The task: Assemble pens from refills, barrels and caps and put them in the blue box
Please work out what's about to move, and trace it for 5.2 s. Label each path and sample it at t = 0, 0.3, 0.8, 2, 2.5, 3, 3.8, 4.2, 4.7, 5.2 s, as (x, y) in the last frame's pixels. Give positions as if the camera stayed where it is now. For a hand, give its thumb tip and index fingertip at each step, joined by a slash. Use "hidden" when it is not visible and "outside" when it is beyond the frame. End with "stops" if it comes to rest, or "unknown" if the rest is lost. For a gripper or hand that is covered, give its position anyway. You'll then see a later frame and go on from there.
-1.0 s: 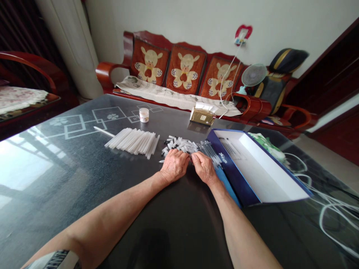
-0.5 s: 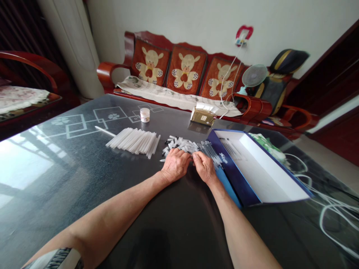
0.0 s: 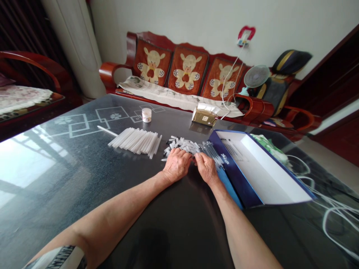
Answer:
translucent pen barrel: (192, 156) (192, 156) (185, 148) (187, 150) (187, 151) (188, 154) (189, 154) (194, 156) (245, 149) (236, 151)
translucent pen cap: hidden hidden hidden (201, 157) (201, 151) (196, 152) (193, 153) hidden hidden hidden
left hand: (192, 158)/(190, 159) (192, 158)/(190, 160) (191, 154)/(189, 155) (187, 156)/(189, 149) (188, 156)/(190, 151) (189, 159)/(191, 154) (187, 158)/(186, 159) (190, 160)/(190, 156) (187, 157)/(193, 152) (187, 159)/(191, 157)
right hand: (196, 154)/(195, 162) (196, 155)/(195, 164) (201, 151)/(196, 157) (201, 159)/(198, 156) (204, 152)/(200, 150) (200, 153)/(197, 150) (196, 151)/(195, 150) (197, 161)/(193, 160) (250, 152)/(247, 153) (245, 154)/(240, 155)

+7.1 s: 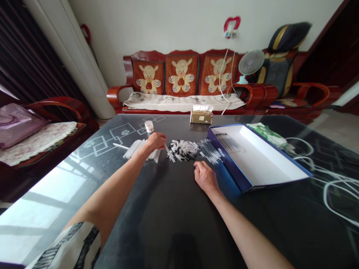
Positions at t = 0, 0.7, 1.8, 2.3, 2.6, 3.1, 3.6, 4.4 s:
translucent pen barrel: (167, 149) (167, 172) (165, 170) (165, 170) (165, 170) (165, 170) stops
thin pen refill: hidden hidden hidden hidden hidden (204, 154) (198, 151) (188, 161)
left hand: (166, 144)/(164, 143) (174, 175)/(175, 174) (184, 164)/(185, 166) (184, 166)/(186, 163) (184, 166)/(186, 164) (184, 165)/(186, 163) (183, 162)/(183, 159) (186, 164)/(187, 162)
right hand: (198, 167)/(194, 166) (198, 167)/(194, 166) (199, 158)/(197, 154) (212, 153)/(209, 153) (206, 157)/(206, 159) (209, 155)/(209, 157) (205, 150)/(204, 146) (194, 158)/(191, 159)

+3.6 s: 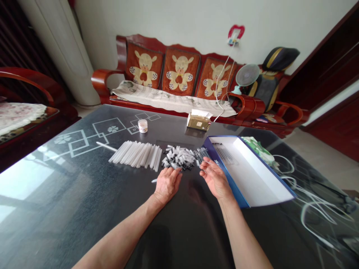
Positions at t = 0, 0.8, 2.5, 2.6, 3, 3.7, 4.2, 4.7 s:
thin pen refill: (199, 164) (186, 174) hidden hidden hidden hidden hidden hidden
small black pen tip: hidden hidden hidden hidden (193, 165) (184, 171) stops
right hand: (208, 166)/(205, 160) (193, 172)/(189, 170) (199, 171)/(197, 166) (199, 170)/(196, 166) (195, 166)/(193, 163) (188, 172)/(187, 169) (185, 173)/(184, 169) (184, 174)/(183, 170)

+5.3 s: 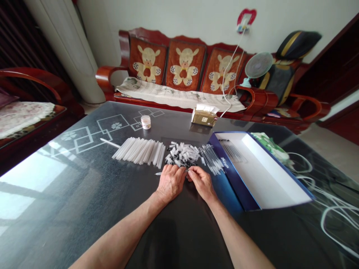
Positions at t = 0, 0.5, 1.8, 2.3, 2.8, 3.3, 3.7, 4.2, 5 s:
translucent pen barrel: (159, 173) (159, 173) (160, 173) (160, 173) (179, 163) (180, 165) (180, 163) (179, 164) hidden
left hand: (185, 173)/(185, 169) (184, 173)/(185, 169) (185, 174)/(185, 171) (185, 174)/(185, 172) (182, 169)/(182, 169) (181, 168)/(182, 163) (179, 167)/(181, 160) (181, 168)/(181, 164) (180, 167)/(181, 164)
right hand: (189, 171)/(188, 171) (189, 170)/(187, 171) (191, 167)/(187, 173) (189, 168)/(187, 173) (195, 166)/(191, 170) (177, 182)/(175, 181) (182, 178)/(179, 179) (214, 166)/(209, 166) (208, 160)/(205, 161)

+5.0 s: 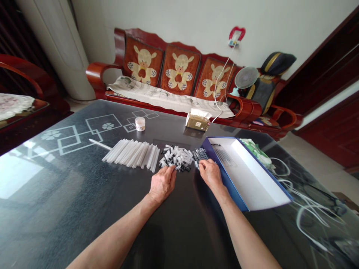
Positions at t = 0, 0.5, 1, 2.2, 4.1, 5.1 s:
translucent pen barrel: hidden hidden hidden (180, 174) (230, 158) hidden
translucent pen cap: hidden (195, 160) (190, 167) (183, 173) hidden hidden
left hand: (175, 171)/(175, 167) (175, 172)/(176, 168) (176, 173)/(177, 169) (178, 176)/(176, 179) (176, 177)/(179, 175) unknown
right hand: (201, 164)/(198, 165) (196, 163)/(195, 163) (192, 167)/(191, 162) (186, 172)/(185, 170) (235, 158)/(232, 159) (189, 170)/(185, 168)

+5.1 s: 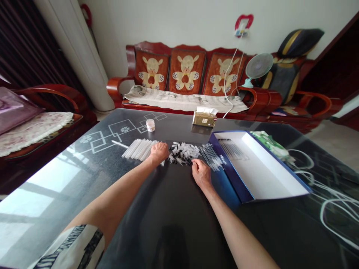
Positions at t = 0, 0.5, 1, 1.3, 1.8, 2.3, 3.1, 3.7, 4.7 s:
translucent pen barrel: (165, 155) (166, 155) (169, 153) (174, 168) (180, 173) (191, 165) hidden hidden (164, 170)
thin pen refill: hidden hidden hidden hidden hidden hidden hidden (205, 153) (194, 157)
right hand: (195, 163)/(191, 161) (195, 163)/(190, 162) (195, 163)/(191, 162) (195, 163)/(191, 162) (199, 161)/(196, 159) (204, 161)/(202, 158) (206, 157)/(205, 158) (208, 154)/(207, 156) (201, 152)/(199, 153)

